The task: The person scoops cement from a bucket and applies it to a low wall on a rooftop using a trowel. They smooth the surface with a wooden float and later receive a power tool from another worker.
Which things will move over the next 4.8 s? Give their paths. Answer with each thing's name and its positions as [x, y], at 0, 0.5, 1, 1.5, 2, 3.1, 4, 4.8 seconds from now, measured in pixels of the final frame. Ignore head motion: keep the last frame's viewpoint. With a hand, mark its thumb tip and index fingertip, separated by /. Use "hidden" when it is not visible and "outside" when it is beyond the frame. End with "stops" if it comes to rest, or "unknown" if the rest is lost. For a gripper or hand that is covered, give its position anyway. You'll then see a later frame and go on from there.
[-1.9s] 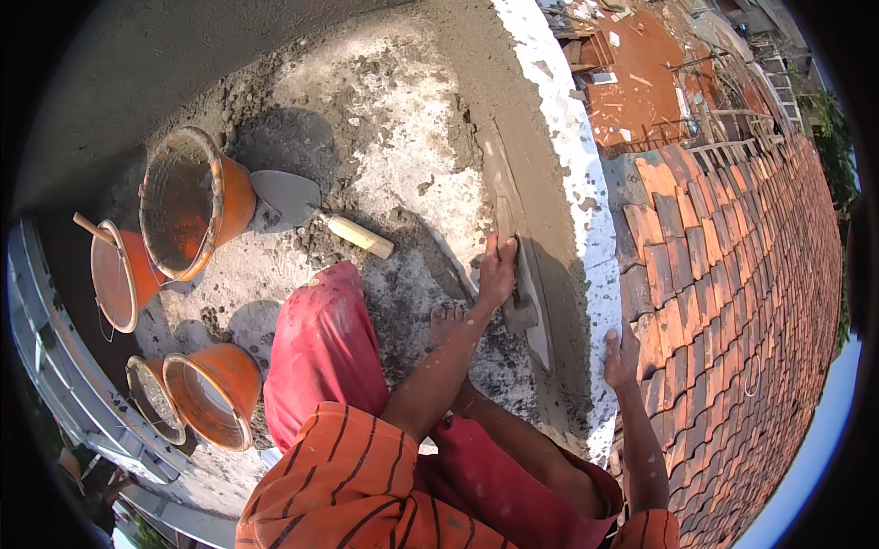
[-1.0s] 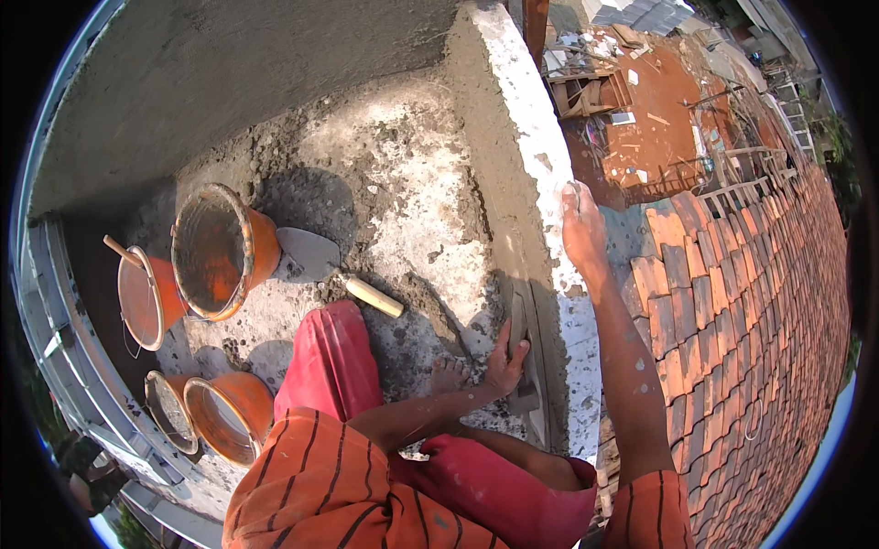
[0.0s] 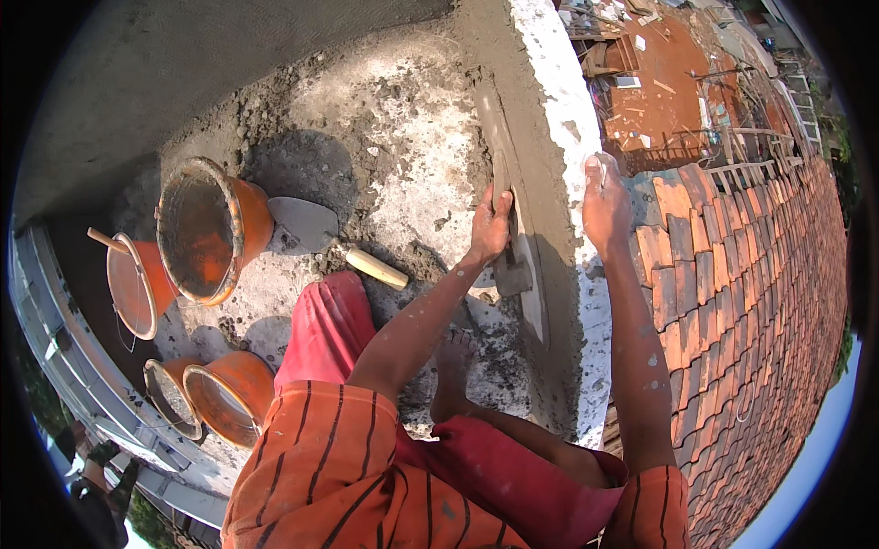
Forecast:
long wooden float: [511, 209] [504, 196] [516, 218] [536, 267] [530, 245] [510, 233] [509, 219] [498, 185]
left hand: [508, 199]/[506, 193] [503, 171]/[505, 168] [513, 203]/[509, 193] [534, 267]/[525, 240] [529, 230]/[525, 210] [504, 223]/[501, 211] [507, 204]/[504, 193] [489, 167]/[488, 156]

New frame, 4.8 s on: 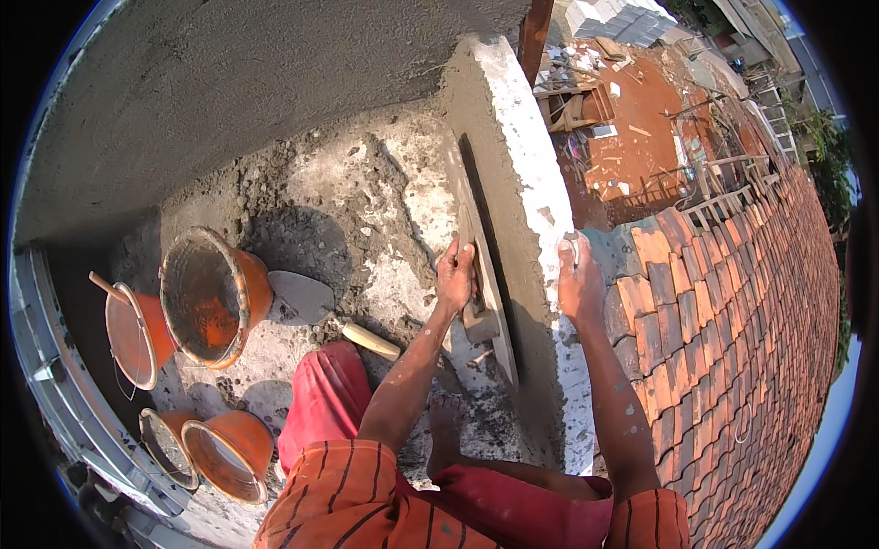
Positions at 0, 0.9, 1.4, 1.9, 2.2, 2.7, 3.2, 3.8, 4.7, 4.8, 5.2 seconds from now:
long wooden float: [479, 261] [482, 177] [477, 221] [483, 184] [486, 181] [453, 214] [475, 209] [485, 212] [486, 240] [490, 254] [506, 350]
left hand: [470, 245]/[469, 233] [478, 163]/[468, 148] [472, 201]/[474, 195] [481, 166]/[477, 156] [483, 170]/[478, 158] [440, 189]/[442, 184] [466, 186]/[471, 188] [482, 188]/[482, 178] [476, 217]/[477, 218] [480, 235]/[480, 234] [504, 342]/[498, 328]

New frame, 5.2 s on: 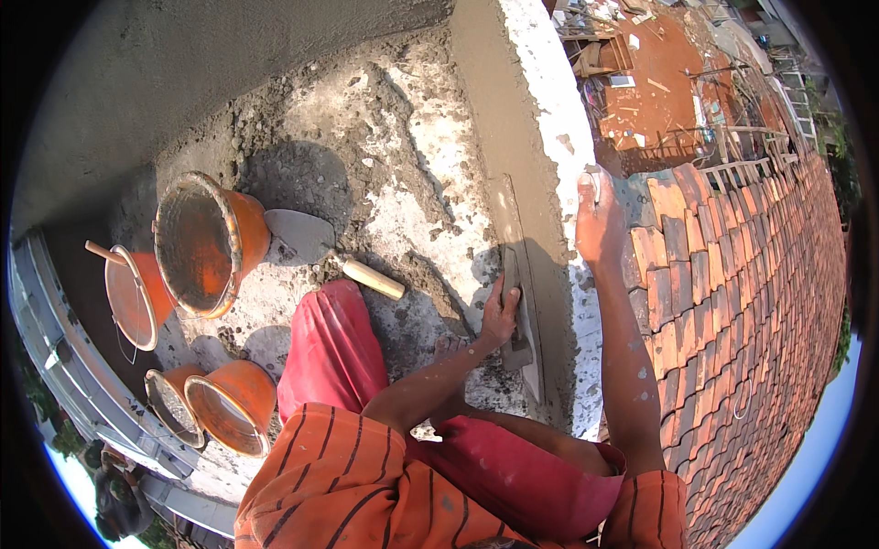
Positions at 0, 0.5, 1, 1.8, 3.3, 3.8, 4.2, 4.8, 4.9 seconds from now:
long wooden float: [516, 291] [488, 124] [483, 183] [296, 2] [239, 189] [290, 314] [304, 319] stops
wooden-handled trowel: [328, 253] [328, 253] [328, 253] [328, 253] [328, 253] [330, 250] [346, 148] [364, 74] [377, 61]
left hand: [514, 282]/[508, 268] [482, 98]/[487, 99] [474, 168]/[472, 137] [313, 28]/[285, 30] [240, 281]/[205, 249] [304, 356]/[282, 345] [309, 344]/[291, 333] [305, 338]/[288, 323] [304, 339]/[287, 324]
right hand: [585, 179]/[601, 170] [582, 180]/[593, 169] [580, 176]/[593, 165] [578, 177]/[591, 166] [580, 165]/[596, 156] [360, 275]/[362, 247] [342, 162]/[345, 163] [361, 79]/[355, 87] [368, 68]/[362, 75]

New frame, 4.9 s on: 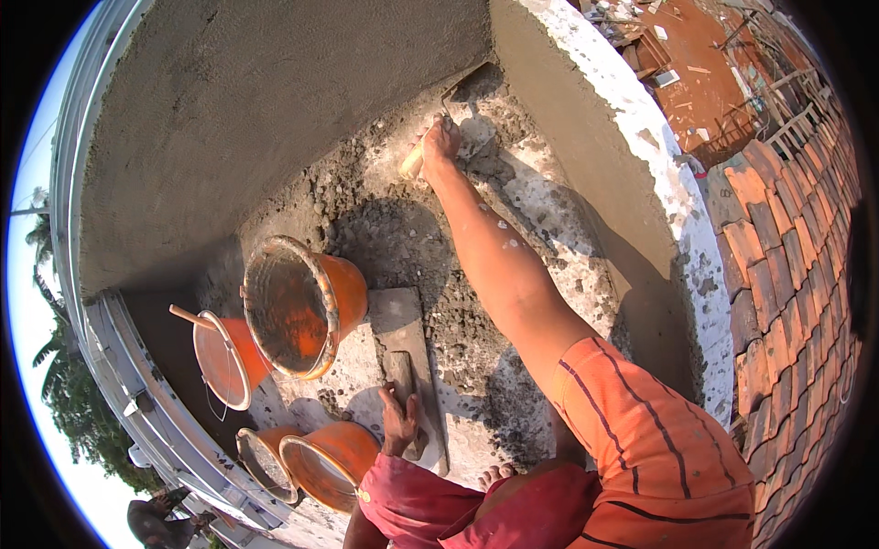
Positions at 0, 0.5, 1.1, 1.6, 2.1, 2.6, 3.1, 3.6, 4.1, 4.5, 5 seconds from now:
long wooden float: [405, 373] [406, 367] [409, 378] [418, 417] [382, 481] [378, 494] [343, 514] [634, 398] [781, 466] [758, 459] [598, 542]
wooden-handled trowel: [445, 107] [524, 280] [498, 230] [557, 442] [521, 392] [559, 318] [574, 495] [564, 543] outside [272, 493] [352, 445]
left hand: [412, 396]/[393, 382] [409, 391]/[390, 380] [411, 390]/[389, 374] [422, 433]/[400, 416] [393, 502]/[369, 480] [384, 539]/[362, 519] outside/[317, 530] [550, 538]/[567, 469] unknown
right hand: [438, 114]/[435, 123] [515, 297]/[506, 297] [474, 258]/[471, 256] [535, 441]/[532, 438] [510, 408]/[522, 404] [547, 343]/[559, 332] [565, 507]/[559, 509] [545, 548]/[548, 546] [411, 548]/[410, 542] [256, 486]/[246, 464] [336, 428]/[327, 425]

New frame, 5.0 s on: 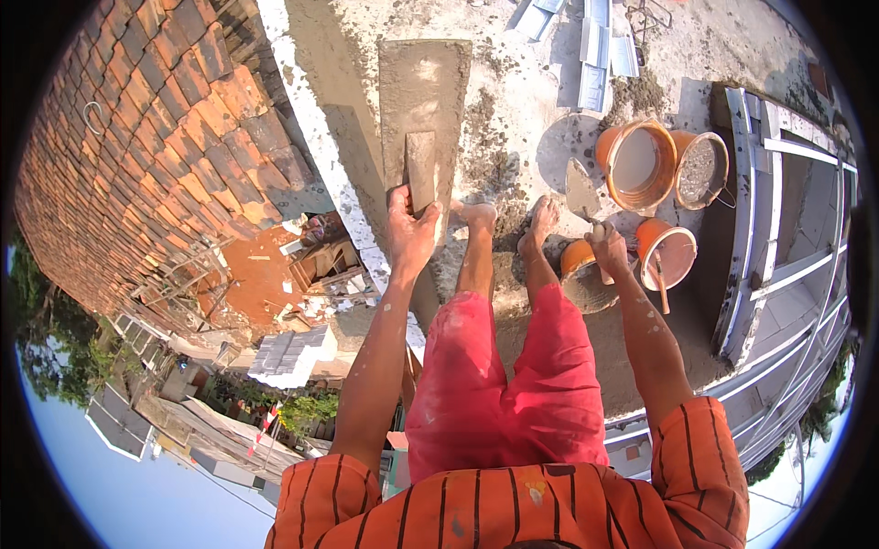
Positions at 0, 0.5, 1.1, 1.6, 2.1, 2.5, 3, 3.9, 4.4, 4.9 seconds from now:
long wooden float: [422, 137] [488, 159] [508, 118] [536, 92] stops
wooden-handled trowel: [591, 213] [547, 131] [547, 131] [547, 131] [547, 131] [547, 131] [556, 123] [520, 86] [414, 114] [435, 125]
orange mortar bucket: [584, 269] [584, 269] [584, 269] [590, 274] [590, 230] [531, 205] [480, 203] [457, 212] [450, 228] [444, 210]
left hand: [437, 203]/[423, 188] [492, 111]/[491, 114] [442, 111]/[438, 102] [486, 125]/[485, 117] [502, 160]/[503, 146] [500, 196]/[508, 155] [442, 216]/[445, 184] [429, 236]/[423, 201] [426, 258]/[412, 224] [418, 243]/[405, 214]
right hand: [589, 234]/[600, 227] [485, 132]/[492, 116] [514, 136]/[526, 117] [603, 278]/[601, 253] [619, 241]/[622, 233] [547, 184]/[545, 168] [555, 129]/[568, 117] [516, 105]/[530, 101] [413, 123]/[424, 119] [443, 140]/[440, 118]

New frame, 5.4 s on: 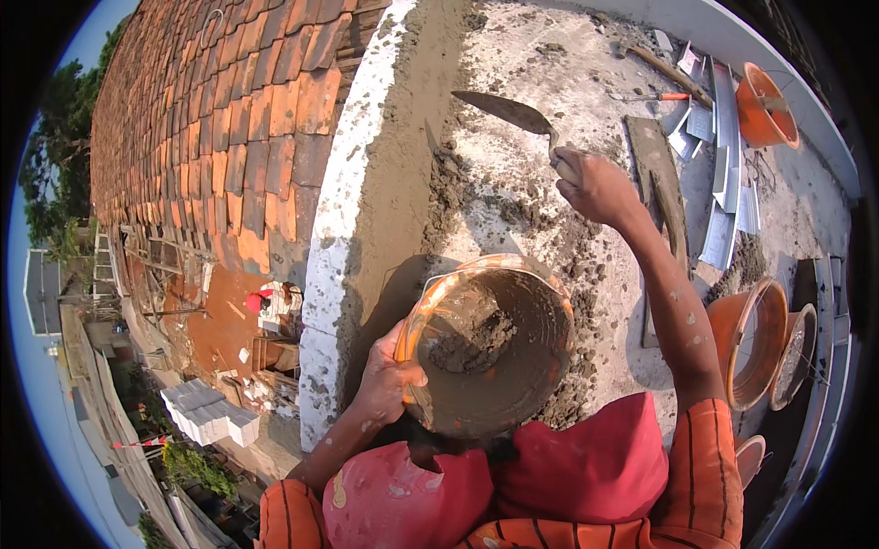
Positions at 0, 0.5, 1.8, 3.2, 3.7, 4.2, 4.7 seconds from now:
wooden-handled trowel: [538, 128] [504, 212] [506, 297] [631, 350] [631, 350] [625, 337] [653, 344]
orange mortar bucket: [486, 346] [485, 349] [386, 173] [650, 321] [649, 322] [646, 320] [650, 332]
left hand: [420, 382]/[432, 315] [404, 403]/[416, 323] [229, 228]/[256, 160] [618, 316]/[628, 251] [619, 318]/[634, 252] [616, 314]/[627, 250] [621, 329]/[637, 263]
right hand: [567, 186]/[564, 166] [538, 250]/[535, 235] [514, 296]/[506, 287] [705, 331]/[694, 320] [748, 324]/[739, 334] [643, 365]/[654, 343] [668, 367]/[670, 362]

